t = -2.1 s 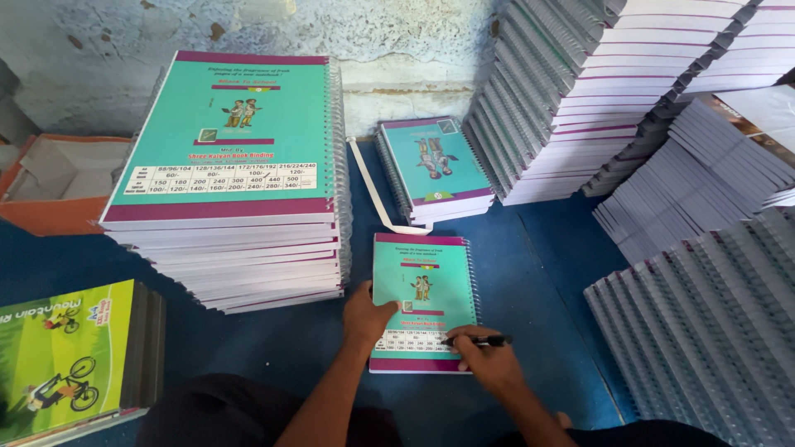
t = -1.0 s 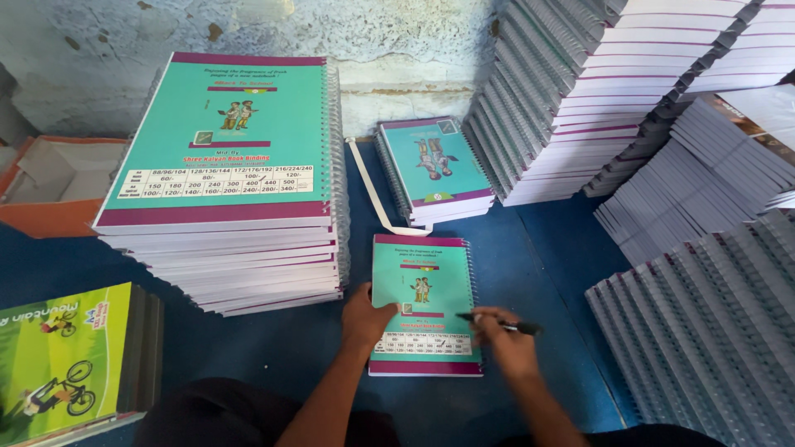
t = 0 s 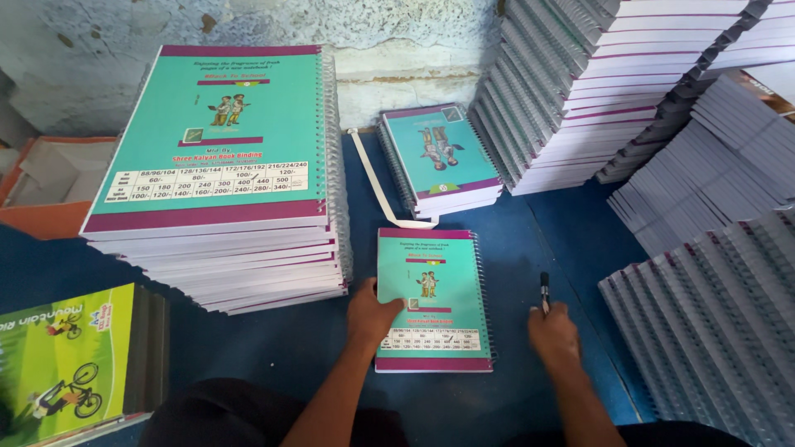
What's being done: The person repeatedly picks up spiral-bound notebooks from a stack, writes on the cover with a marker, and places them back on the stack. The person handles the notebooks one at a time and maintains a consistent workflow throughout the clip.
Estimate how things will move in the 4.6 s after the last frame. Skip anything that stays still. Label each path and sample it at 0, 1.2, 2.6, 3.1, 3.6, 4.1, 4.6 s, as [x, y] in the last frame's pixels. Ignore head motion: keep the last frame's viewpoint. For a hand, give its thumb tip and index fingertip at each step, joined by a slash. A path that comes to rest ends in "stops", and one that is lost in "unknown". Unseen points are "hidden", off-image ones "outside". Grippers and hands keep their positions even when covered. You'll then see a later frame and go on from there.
black marker pen: [545, 298] [532, 328] stops
teal spiral notebook: [431, 298] [435, 302] [469, 299] [469, 298] [534, 297] [573, 215] [486, 149]
left hand: [403, 302]/[385, 283] [411, 298]/[401, 282] [473, 293]/[498, 264] [465, 285]/[478, 267] [471, 263]/[446, 199] [471, 223]/[457, 213] [385, 124]/[372, 106]
right hand: [534, 308]/[552, 309] [478, 320]/[496, 305] [512, 311]/[518, 265] [503, 319]/[515, 290] [550, 302]/[564, 282] [629, 237]/[624, 222] [555, 158]/[545, 163]

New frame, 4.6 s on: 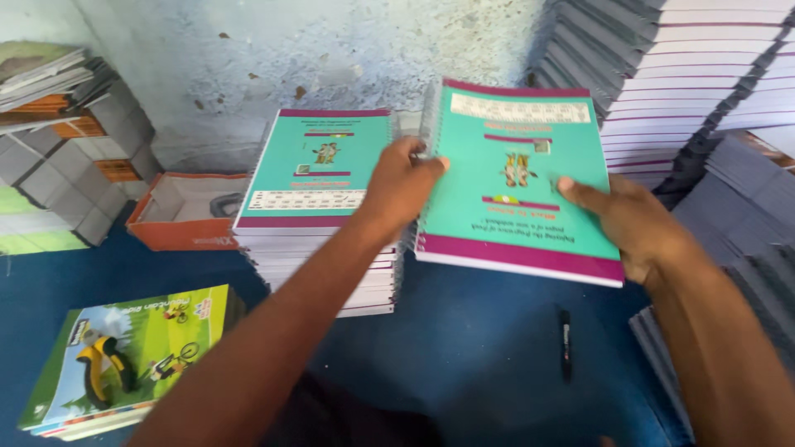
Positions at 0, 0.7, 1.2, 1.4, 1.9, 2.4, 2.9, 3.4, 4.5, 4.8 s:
teal spiral notebook: [515, 180] [326, 142] [314, 155] [312, 156] [306, 156] [311, 155] stops
left hand: [442, 160]/[431, 148] [265, 136]/[265, 137] [254, 148]/[250, 150] [252, 149]/[248, 151] [252, 154]/[249, 155] [259, 153]/[238, 145] [323, 136]/[314, 124] [473, 302]/[472, 297] [463, 320]/[438, 281] [468, 318]/[439, 273]
right hand: [567, 186]/[562, 193] [374, 145]/[377, 153] [361, 156]/[365, 162] [358, 157]/[365, 163] [352, 164]/[371, 160] [357, 165]/[377, 159] [424, 169]/[422, 175] [506, 300]/[505, 294] [502, 335]/[508, 319] [510, 308]/[516, 298]

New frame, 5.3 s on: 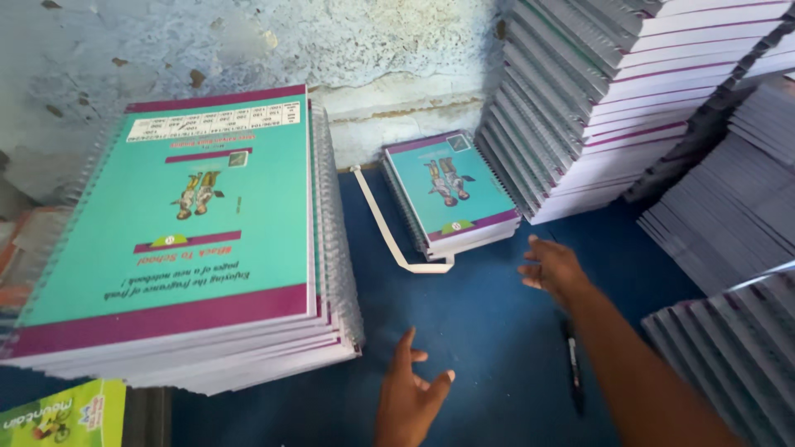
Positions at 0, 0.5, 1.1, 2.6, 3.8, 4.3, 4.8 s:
teal spiral notebook: [448, 186] [448, 186] [445, 183] [480, 220] [498, 351] [492, 360] [500, 369]
left hand: [450, 377]/[408, 324] [450, 378]/[412, 327] [451, 376]/[414, 331] [450, 371]/[416, 327] [498, 419]/[517, 382] [488, 421]/[511, 399] [501, 395]/[500, 369]
right hand: [531, 239]/[530, 243] [528, 206]/[516, 223] [500, 195]/[500, 204] [505, 251]/[504, 250] [584, 361]/[564, 361] [580, 364]/[565, 375] [644, 325]/[564, 346]

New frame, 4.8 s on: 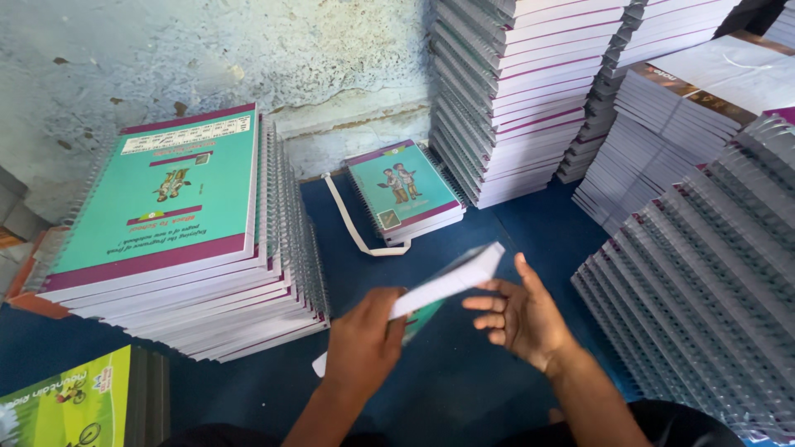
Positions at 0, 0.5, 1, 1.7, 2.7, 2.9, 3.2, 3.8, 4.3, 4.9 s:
black marker pen: hidden [498, 294] [498, 294] [498, 294] [497, 290] [487, 311] [479, 330] [458, 352] stops
teal spiral notebook: [416, 304] [410, 300] [415, 318] [416, 323] stops
left hand: [404, 313]/[401, 292] [382, 302]/[375, 291] [386, 311]/[380, 306] [388, 323]/[380, 316] [387, 335]/[377, 322] stops
right hand: [522, 259]/[475, 288] [451, 318]/[454, 287] [449, 325]/[462, 301] [449, 324]/[473, 296] [501, 313]/[511, 321] [486, 313]/[487, 320] [475, 329]/[470, 329] [458, 353]/[447, 355] stops

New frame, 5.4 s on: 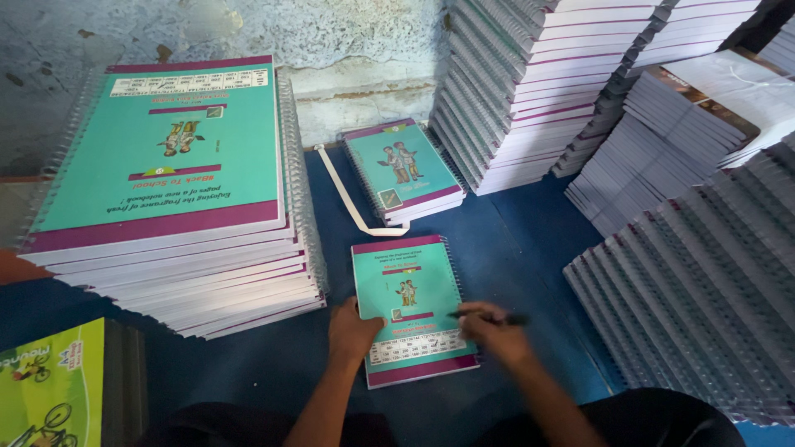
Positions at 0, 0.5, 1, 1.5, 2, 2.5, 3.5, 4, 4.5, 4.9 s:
black marker pen: [489, 318] [510, 306] [507, 316] stops
teal spiral notebook: [412, 308] [413, 309] [415, 309] [412, 311] [412, 316] [445, 286] [260, 122] [154, 138] [162, 141] [171, 135]
left hand: [384, 321]/[364, 303] [373, 311]/[370, 310] [371, 299]/[373, 301] [381, 318]/[372, 306] [379, 322]/[372, 305] [402, 290]/[391, 269] [171, 122]/[174, 112] [62, 138]/[56, 138] [63, 152]/[32, 143] [57, 147]/[35, 127]
right hand: [465, 319]/[465, 315] [495, 310]/[510, 327] [481, 306]/[495, 312] [452, 321]/[471, 304] [447, 316]/[465, 325] [496, 290]/[489, 290] [344, 122]/[344, 128] [221, 135]/[231, 150] [227, 143]/[247, 160] [234, 133]/[265, 162]

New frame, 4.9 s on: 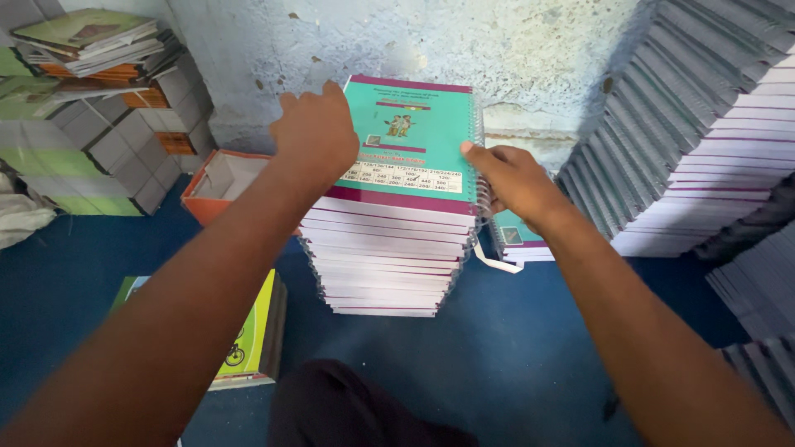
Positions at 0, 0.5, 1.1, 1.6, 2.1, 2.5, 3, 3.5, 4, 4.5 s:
teal spiral notebook: [518, 227] [518, 227] [518, 227] [518, 227] [541, 204] [545, 203] [541, 215] [558, 245] [563, 257] [623, 305]
left hand: [339, 133]/[330, 117] [445, 147]/[443, 105] [554, 320]/[558, 303] [509, 266]/[499, 253] [497, 220]/[486, 224] [513, 219]/[501, 227] [523, 238]/[516, 244] [529, 265]/[522, 269] [566, 266]/[551, 268] [583, 269]/[564, 239]
right hand: [470, 147]/[468, 174] [550, 217]/[533, 229] [573, 329]/[571, 360] [559, 324]/[556, 334] [546, 335]/[550, 342] [547, 331]/[550, 333] [552, 333]/[555, 326] [572, 324]/[588, 282] [581, 331]/[580, 284] [632, 322]/[632, 316]

